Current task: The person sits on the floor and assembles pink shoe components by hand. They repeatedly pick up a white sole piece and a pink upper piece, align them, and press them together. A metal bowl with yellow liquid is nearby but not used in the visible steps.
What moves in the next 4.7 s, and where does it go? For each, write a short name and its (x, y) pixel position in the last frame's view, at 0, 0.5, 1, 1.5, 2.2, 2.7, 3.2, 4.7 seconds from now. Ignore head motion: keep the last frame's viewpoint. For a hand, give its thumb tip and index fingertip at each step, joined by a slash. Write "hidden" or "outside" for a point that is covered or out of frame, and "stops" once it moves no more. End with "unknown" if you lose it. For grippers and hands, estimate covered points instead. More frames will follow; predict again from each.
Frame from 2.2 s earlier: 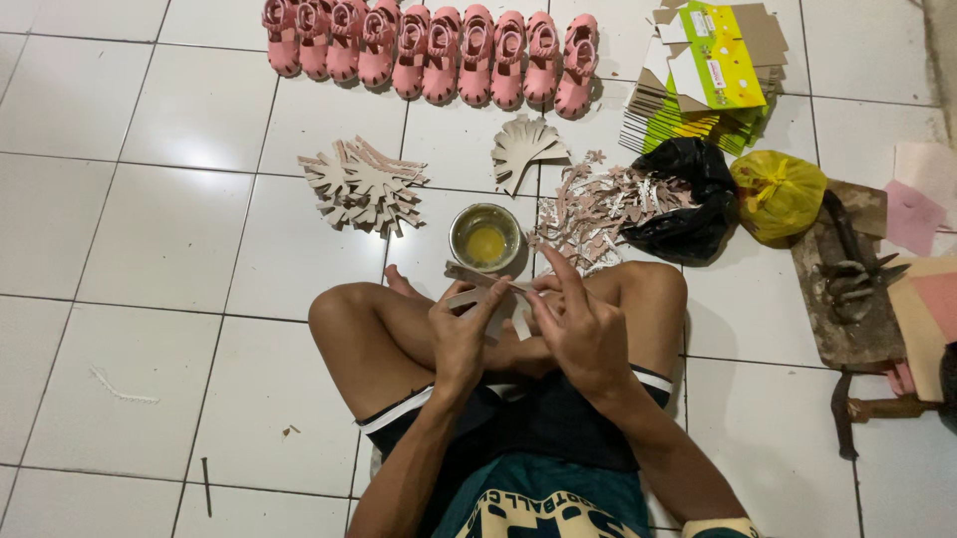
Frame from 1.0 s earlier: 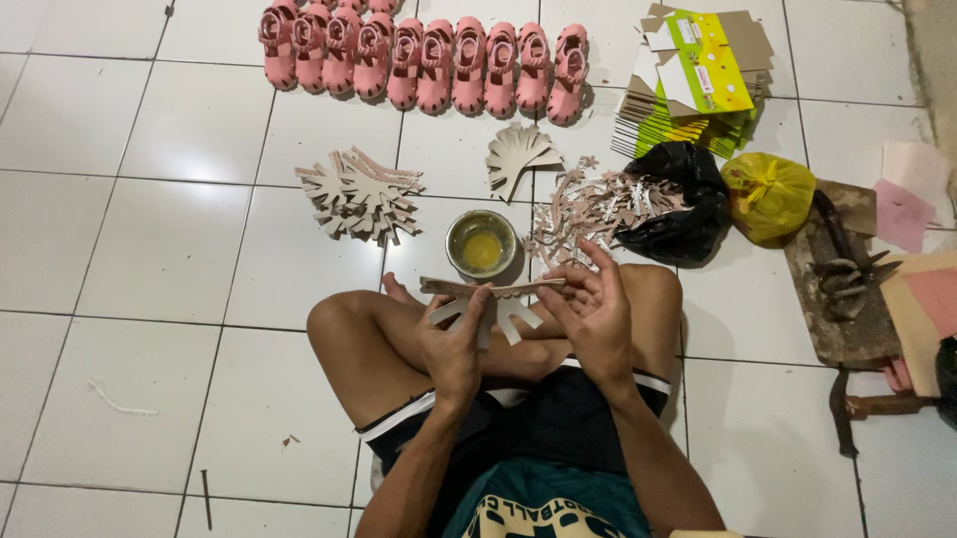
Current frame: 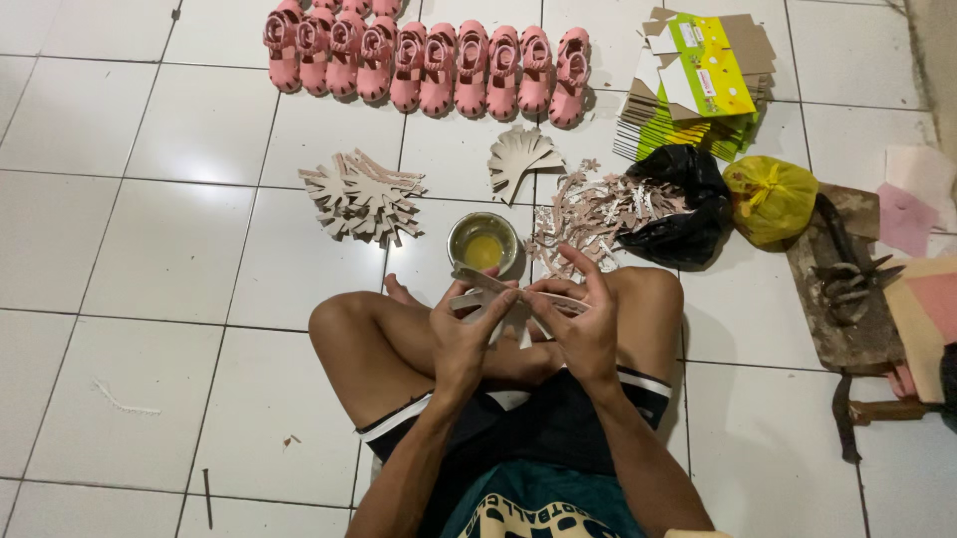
white fan-shaped shoe upper with pink trim: (505, 309) (509, 313) (512, 318) (508, 318) (484, 301) (497, 305) (486, 300) (499, 304)
left hand: (506, 293)/(498, 276) (497, 282)/(501, 272) (479, 271)/(487, 264) (472, 271)/(485, 260) (483, 291)/(475, 275) (488, 294)/(478, 274) (480, 292)/(469, 273) (461, 275)/(463, 260)
right hand: (527, 297)/(559, 245) (530, 300)/(561, 255) (532, 306)/(562, 261) (532, 308)/(559, 265) (551, 292)/(570, 257) (531, 293)/(552, 255) (552, 281)/(570, 249) (534, 293)/(561, 260)

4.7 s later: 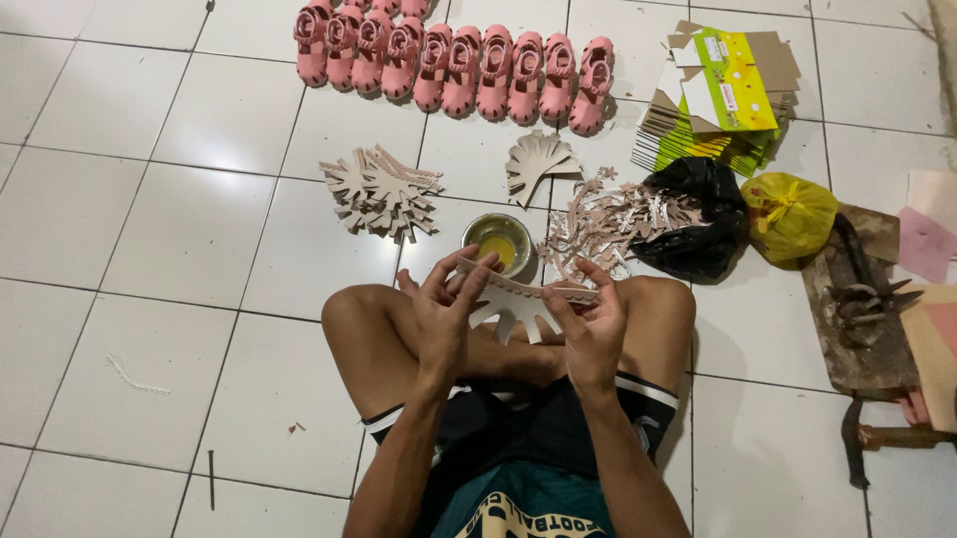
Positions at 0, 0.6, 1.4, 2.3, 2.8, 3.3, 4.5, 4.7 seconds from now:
white fan-shaped shoe upper with pink trim: (511, 303) (514, 314) (475, 271) (382, 180) stops
plain white fan-shaped shoe upper: (538, 161) (538, 161) (538, 161) (541, 160) (541, 154) (497, 255) (474, 292) (477, 295)
left hand: (478, 272)/(480, 257) (509, 300)/(504, 283) (469, 281)/(444, 249) (519, 177)/(510, 161) (527, 175)/(525, 171) (487, 255)/(489, 255) (447, 274)/(471, 264) (468, 289)/(476, 263)
right hand: (549, 294)/(576, 263) (537, 298)/(560, 264) (587, 301)/(591, 278) (561, 280)/(567, 260) (567, 256)/(592, 236) (512, 272)/(544, 237) (501, 289)/(520, 280) (532, 272)/(528, 264)

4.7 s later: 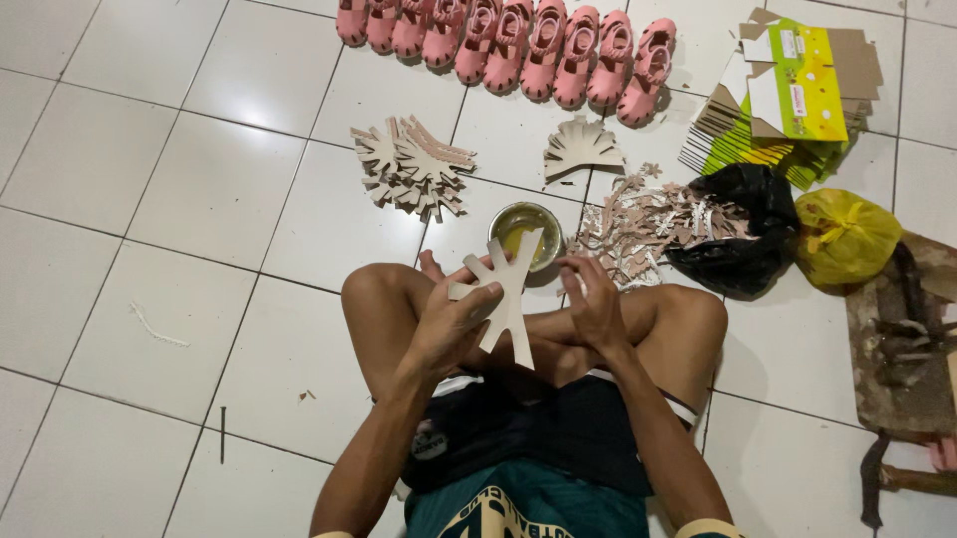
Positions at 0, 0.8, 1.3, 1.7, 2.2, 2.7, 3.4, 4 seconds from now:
plain white fan-shaped shoe upper: (504, 291) (536, 341) (538, 340) (539, 336) (538, 339) (537, 296) (533, 297) (535, 282)
left hand: (496, 286)/(506, 258) (525, 341)/(546, 291) (527, 341)/(552, 288) (529, 337)/(553, 286) (529, 338)/(551, 286) (532, 312)/(532, 294) (522, 324)/(526, 329) (529, 318)/(533, 313)
right hand: (562, 272)/(558, 261) (607, 339)/(589, 281) (601, 357)/(579, 304) (589, 369)/(573, 327) (588, 349)/(579, 309) (558, 363)/(568, 314) (565, 357)/(552, 324) (548, 355)/(569, 297)

